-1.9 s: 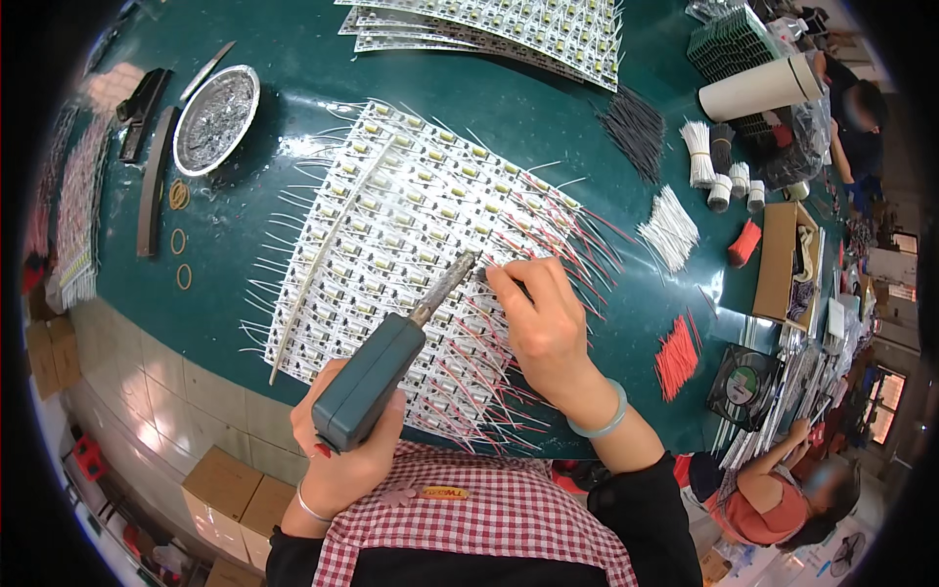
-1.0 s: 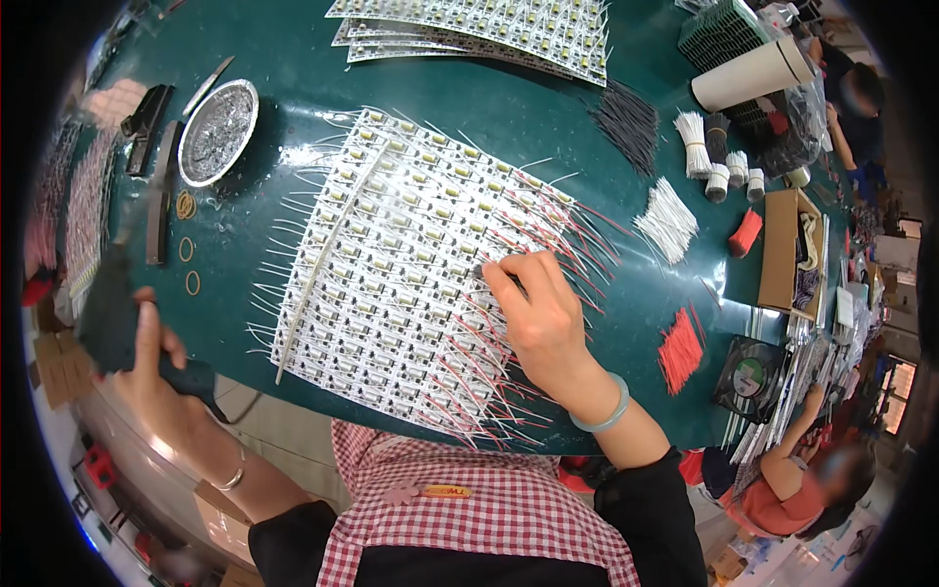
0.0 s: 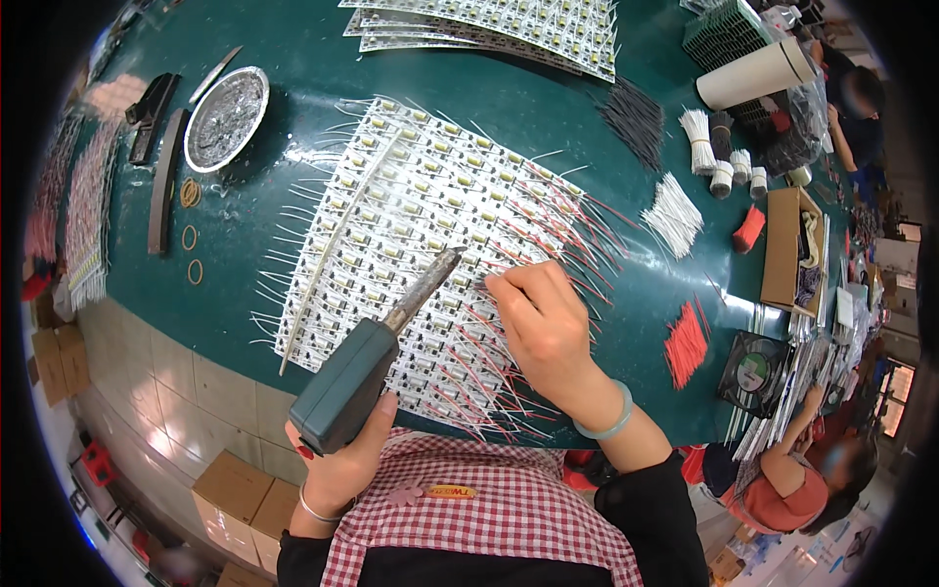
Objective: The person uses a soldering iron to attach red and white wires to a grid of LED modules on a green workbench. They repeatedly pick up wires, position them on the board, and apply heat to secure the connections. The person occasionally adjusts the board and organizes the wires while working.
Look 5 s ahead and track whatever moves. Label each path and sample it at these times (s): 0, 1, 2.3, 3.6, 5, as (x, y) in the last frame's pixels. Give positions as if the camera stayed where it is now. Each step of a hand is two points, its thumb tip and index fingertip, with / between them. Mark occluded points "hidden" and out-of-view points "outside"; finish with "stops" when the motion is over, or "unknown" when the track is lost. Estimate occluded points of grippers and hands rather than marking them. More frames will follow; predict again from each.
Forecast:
dark green soldering gun: (357, 370) (387, 379) (368, 392) (378, 403) (386, 414)
few short white wires: (491, 277) (488, 275) (493, 286) (481, 292) (473, 313)
left hand: (387, 402)/(365, 370) (400, 403)/(391, 394) (390, 414)/(378, 395) (394, 424)/(382, 412) (392, 435)/(382, 430)
right hand: (506, 307)/(497, 279) (506, 307)/(495, 279) (508, 316)/(503, 289) (497, 324)/(487, 297) (488, 341)/(477, 314)

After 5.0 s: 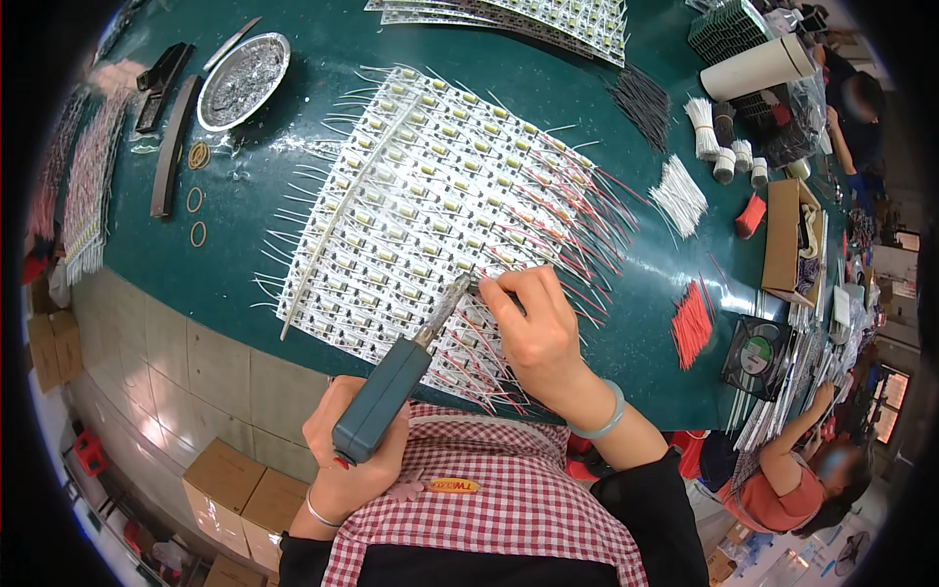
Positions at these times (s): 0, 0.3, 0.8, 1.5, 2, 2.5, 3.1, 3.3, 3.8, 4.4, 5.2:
dark green soldering gun: (390, 384) (378, 390) (373, 392) (376, 402) (377, 402) (363, 410) (368, 418) (372, 417) (366, 426) (356, 432) (366, 435)
few short white wires: (484, 280) (484, 281) (486, 288) (475, 299) (474, 299) (477, 301) (469, 318) (466, 319) (467, 317) (464, 336) (458, 337)
left hand: (396, 407)/(386, 401) (393, 410)/(387, 396) (389, 414)/(381, 394) (389, 422)/(379, 407) (390, 422)/(378, 411) (381, 431)/(371, 414) (383, 435)/(372, 423) (383, 434)/(372, 425) (383, 438)/(371, 429) (376, 447)/(365, 433) (379, 450)/(368, 437)
right hand: (498, 311)/(490, 281) (497, 311)/(491, 281) (497, 316)/(493, 288) (489, 328)/(481, 301) (488, 328)/(480, 301) (494, 330)/(485, 303) (486, 344)/(473, 321) (484, 345)/(472, 320) (483, 346)/(473, 320) (483, 353)/(469, 337) (471, 363)/(460, 340)

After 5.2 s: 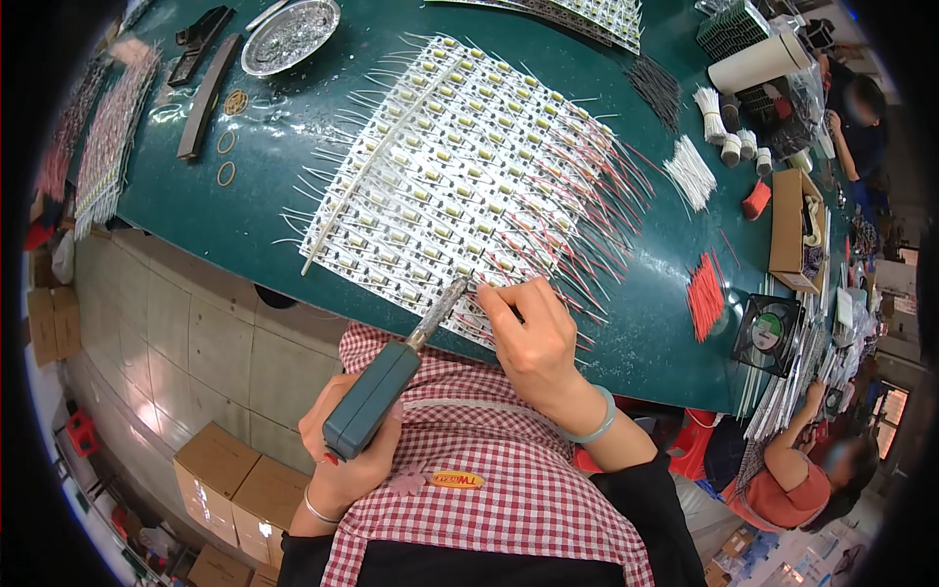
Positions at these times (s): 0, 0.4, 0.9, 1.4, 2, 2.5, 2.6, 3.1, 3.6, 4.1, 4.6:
dark green soldering gun: (380, 387) (385, 385) (374, 391) (370, 390) (362, 403) (370, 402) (372, 402) (376, 399) (369, 404) (358, 407) (358, 417)
few short white wires: (483, 288) (484, 288) (482, 287) (498, 298) (476, 303) (471, 303) (472, 303) (473, 302) (474, 302) (477, 310) (465, 322)
left hand: (393, 406)/(382, 389) (390, 408)/(383, 394) (389, 405)/(379, 392) (387, 411)/(377, 391) (380, 417)/(368, 400) (384, 422)/(374, 407) (384, 422)/(375, 407) (385, 420)/(375, 405) (382, 424)/(372, 410) (378, 428)/(366, 410) (375, 436)/(365, 419)
right hand: (494, 317)/(486, 289) (492, 314)/(487, 289) (490, 311)/(487, 288) (518, 328)/(508, 301) (492, 331)/(481, 307) (488, 330)/(477, 303) (488, 330)/(478, 303) (488, 326)/(478, 302) (489, 327)/(478, 301) (488, 333)/(478, 311) (483, 346)/(471, 326)

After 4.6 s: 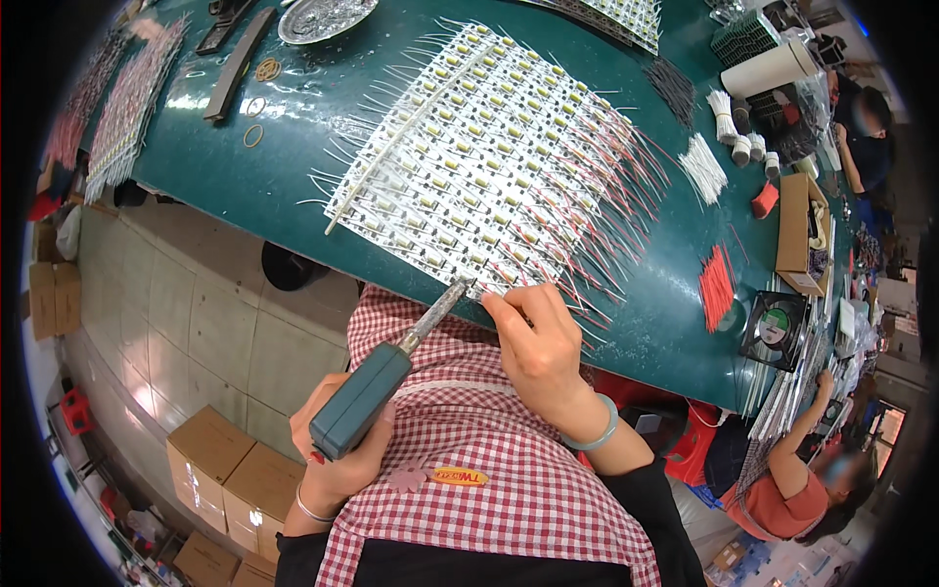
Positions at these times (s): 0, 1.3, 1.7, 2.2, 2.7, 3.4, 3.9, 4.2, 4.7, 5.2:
dark green soldering gun: (368, 387) (372, 385) (379, 379) (339, 374) (161, 193) (181, 103) (195, 93) (203, 82) stops
long thin pale strip: (403, 129) (403, 129) (403, 129) (403, 129) (403, 129) (403, 129) (403, 129) (403, 129) (420, 112) (400, 170)
few short white wires: (486, 295) (485, 295) (486, 292) (488, 291) (494, 296) (696, 185) stops
left hand: (385, 409)/(376, 390) (387, 404)/(376, 387) (390, 399)/(378, 384) (368, 402)/(353, 380) (197, 200)/(199, 191) (182, 110)/(180, 137) (171, 114)/(158, 128) (256, 92)/(243, 85) (362, 138)/(341, 136) (325, 260)/(322, 253)
right hand: (502, 320)/(492, 297) (502, 318)/(491, 296) (500, 316)/(491, 294) (499, 315)/(492, 292) (508, 318)/(493, 297) (701, 194)/(702, 187) (679, 142)/(679, 137) (615, 126)/(623, 77) (530, 205)/(536, 143) (534, 199)/(538, 141)

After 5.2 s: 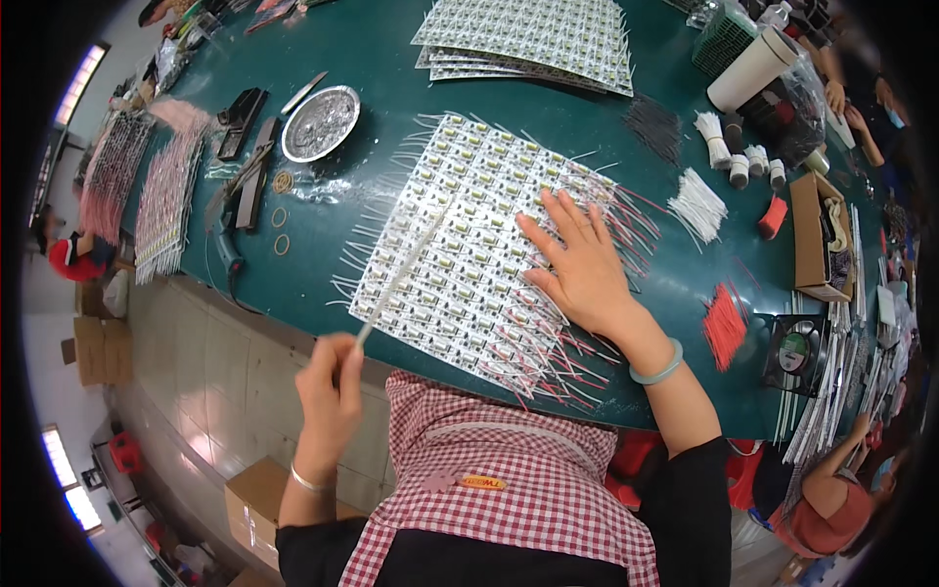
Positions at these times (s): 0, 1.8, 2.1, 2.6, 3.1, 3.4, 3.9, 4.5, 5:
long thin pale strip: (403, 270) (398, 330) (397, 328) (397, 318) (424, 275) (437, 258) (435, 256) (442, 253) (447, 260)
left hand: (353, 350)/(351, 345) (368, 414)/(367, 405) (369, 405)/(367, 397) (367, 392)/(363, 386) (386, 354)/(383, 347) (388, 345)/(386, 336) (390, 338)/(386, 331) (401, 332)/(399, 323) (406, 337)/(405, 328)
right hand: (527, 273)/(522, 219) (505, 262)/(507, 212) (496, 261)/(502, 209) stops

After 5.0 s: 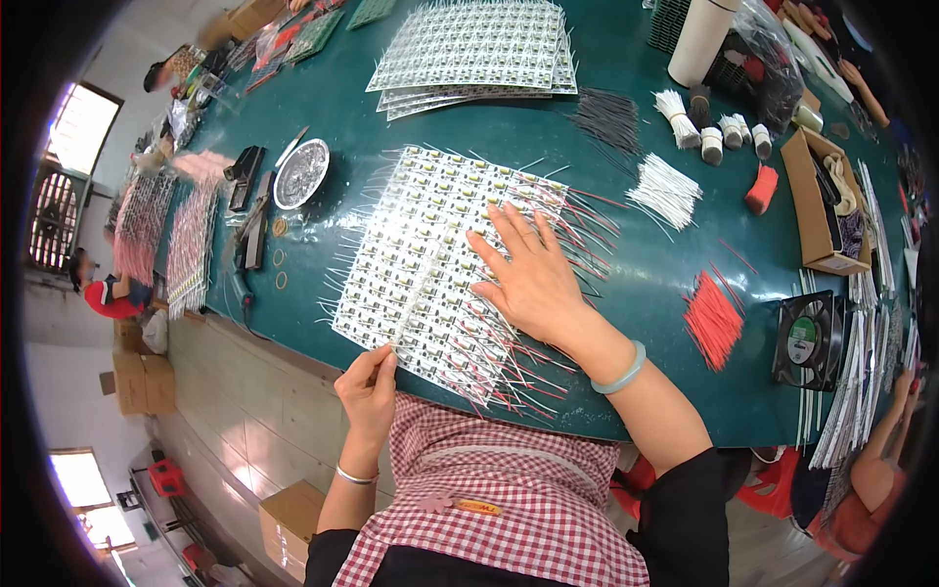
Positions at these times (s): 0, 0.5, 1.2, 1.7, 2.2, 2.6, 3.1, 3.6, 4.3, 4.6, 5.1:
long thin pale strip: (423, 282) (438, 293) (444, 287) (464, 303) (447, 293) (450, 291) (444, 295) (439, 308) hidden hidden hidden
left hand: (390, 354)/(390, 347) (399, 365)/(400, 350) (407, 361)/(412, 334) (420, 376)/(425, 345) (417, 373)/(421, 336) (423, 386)/(423, 336) (412, 381)/(417, 337) (410, 396)/(418, 348) (409, 367)/(396, 324) (425, 364)/(410, 321) (437, 358)/(420, 313)
right hand: (473, 286)/(474, 234) (478, 285)/(477, 237) (485, 284)/(474, 226) (490, 284)/(473, 240) (476, 269)/(462, 251) (473, 277)/(463, 254) (475, 280)/(459, 255) (454, 291)/(454, 269) (383, 250)/(388, 238) (380, 243)/(385, 232) (372, 241)/(375, 223)

